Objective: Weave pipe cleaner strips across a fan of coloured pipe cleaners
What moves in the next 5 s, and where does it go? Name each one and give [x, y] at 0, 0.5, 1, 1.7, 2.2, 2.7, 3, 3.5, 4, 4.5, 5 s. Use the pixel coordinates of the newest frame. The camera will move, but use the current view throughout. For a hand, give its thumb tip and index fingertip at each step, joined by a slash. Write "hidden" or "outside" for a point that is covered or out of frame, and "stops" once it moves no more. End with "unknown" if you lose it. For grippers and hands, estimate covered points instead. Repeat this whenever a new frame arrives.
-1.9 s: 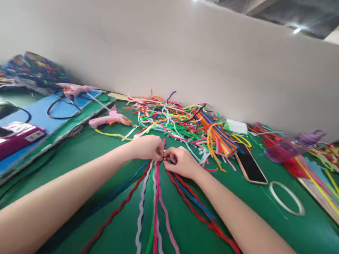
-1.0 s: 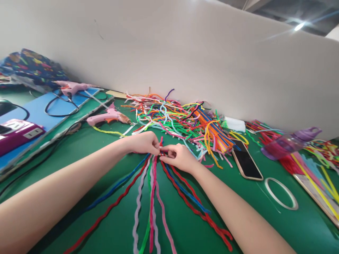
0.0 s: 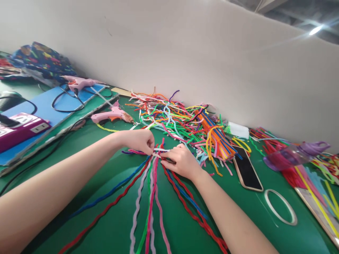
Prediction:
left hand: [150, 153]/[149, 155] [156, 153]/[154, 154] [160, 142]/[157, 145] [152, 160]/[150, 161] [156, 156]/[152, 159] [162, 153]/[162, 151] [161, 155]/[162, 155] [160, 154]/[160, 153] [160, 152]/[161, 155] [161, 158]/[162, 155] [159, 183]/[167, 150]
right hand: [161, 162]/[161, 157] [161, 160]/[160, 157] [162, 157]/[161, 160] [156, 165]/[160, 160] [160, 165]/[159, 160] [162, 166]/[164, 162] [162, 162]/[163, 162] [164, 164]/[162, 161] [163, 167]/[160, 162] [173, 194]/[158, 160] [178, 199]/[158, 158]

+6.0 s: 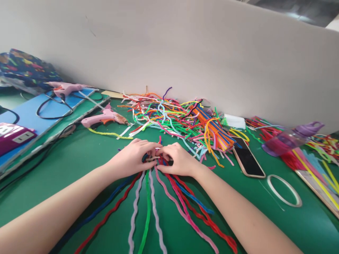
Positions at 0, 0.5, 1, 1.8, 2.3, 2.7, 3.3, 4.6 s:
left hand: [156, 161]/[162, 149] [153, 159]/[162, 148] [152, 158]/[161, 150] [154, 167]/[149, 173] [150, 162]/[152, 167] [149, 163]/[150, 167] [150, 162]/[152, 165] [155, 163]/[148, 162]
right hand: [157, 169]/[158, 159] [160, 162]/[159, 161] [161, 162]/[159, 160] [160, 158]/[159, 159] [162, 161]/[160, 162] [162, 162]/[161, 163] [162, 162]/[160, 163] [158, 160]/[153, 158]

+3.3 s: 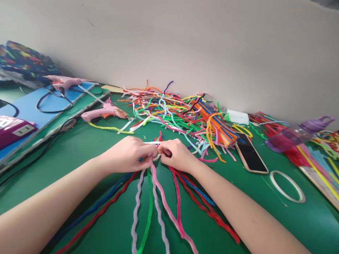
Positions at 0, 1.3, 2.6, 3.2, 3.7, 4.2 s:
left hand: [150, 156]/[152, 159] [156, 157]/[149, 157] [151, 152]/[146, 153] [153, 152]/[150, 153] [150, 158]/[151, 161] unknown
right hand: [162, 156]/[161, 157] [159, 155]/[154, 152] [161, 156]/[158, 153] stops

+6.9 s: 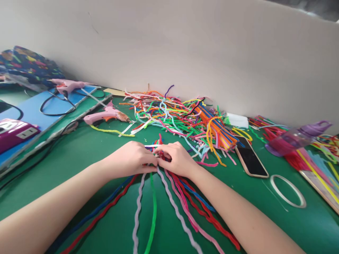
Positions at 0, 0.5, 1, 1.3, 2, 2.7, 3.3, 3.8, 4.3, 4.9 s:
left hand: [157, 168]/[154, 168] [156, 169]/[154, 170] [158, 170]/[158, 171] [160, 174]/[155, 178] [161, 172]/[156, 171] [148, 163]/[149, 165] [152, 161]/[147, 168] [149, 161]/[146, 167] [145, 161]/[146, 167] [154, 159]/[153, 158]

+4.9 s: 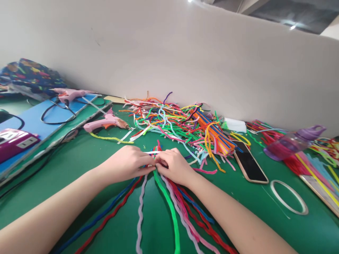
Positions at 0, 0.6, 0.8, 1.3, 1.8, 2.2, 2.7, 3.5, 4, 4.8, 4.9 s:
left hand: [153, 167]/[152, 166] [153, 166]/[149, 167] [154, 165]/[150, 166] [150, 166]/[150, 166] [149, 163]/[148, 163] [148, 162]/[148, 163] [151, 161]/[149, 162] [151, 169]/[151, 171] [151, 172]/[152, 172] [151, 169]/[152, 170] [151, 168]/[149, 169]
right hand: [157, 166]/[157, 166] [161, 166]/[157, 163] [161, 166]/[156, 163] [157, 166]/[154, 164] [153, 167]/[153, 162] [156, 167]/[154, 162] [155, 166]/[153, 164] [154, 165]/[154, 164] [160, 156]/[154, 159] stops

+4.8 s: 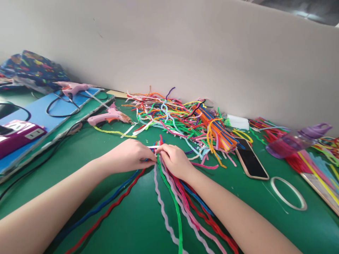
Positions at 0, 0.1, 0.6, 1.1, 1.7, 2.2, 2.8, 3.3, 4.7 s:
left hand: [153, 162]/[154, 164] [153, 161]/[152, 162] [152, 156]/[152, 155] [149, 156]/[150, 156] [148, 160]/[147, 160] [146, 162]/[142, 165] [148, 163]/[150, 167] [149, 156]/[147, 159] [150, 156]/[148, 159]
right hand: [162, 151]/[156, 153] [162, 151]/[156, 153] [162, 152]/[156, 153] [155, 161]/[155, 157] [156, 162]/[154, 157] [158, 161]/[155, 161] [158, 159]/[156, 157] [158, 158]/[153, 155] [152, 158]/[154, 156]

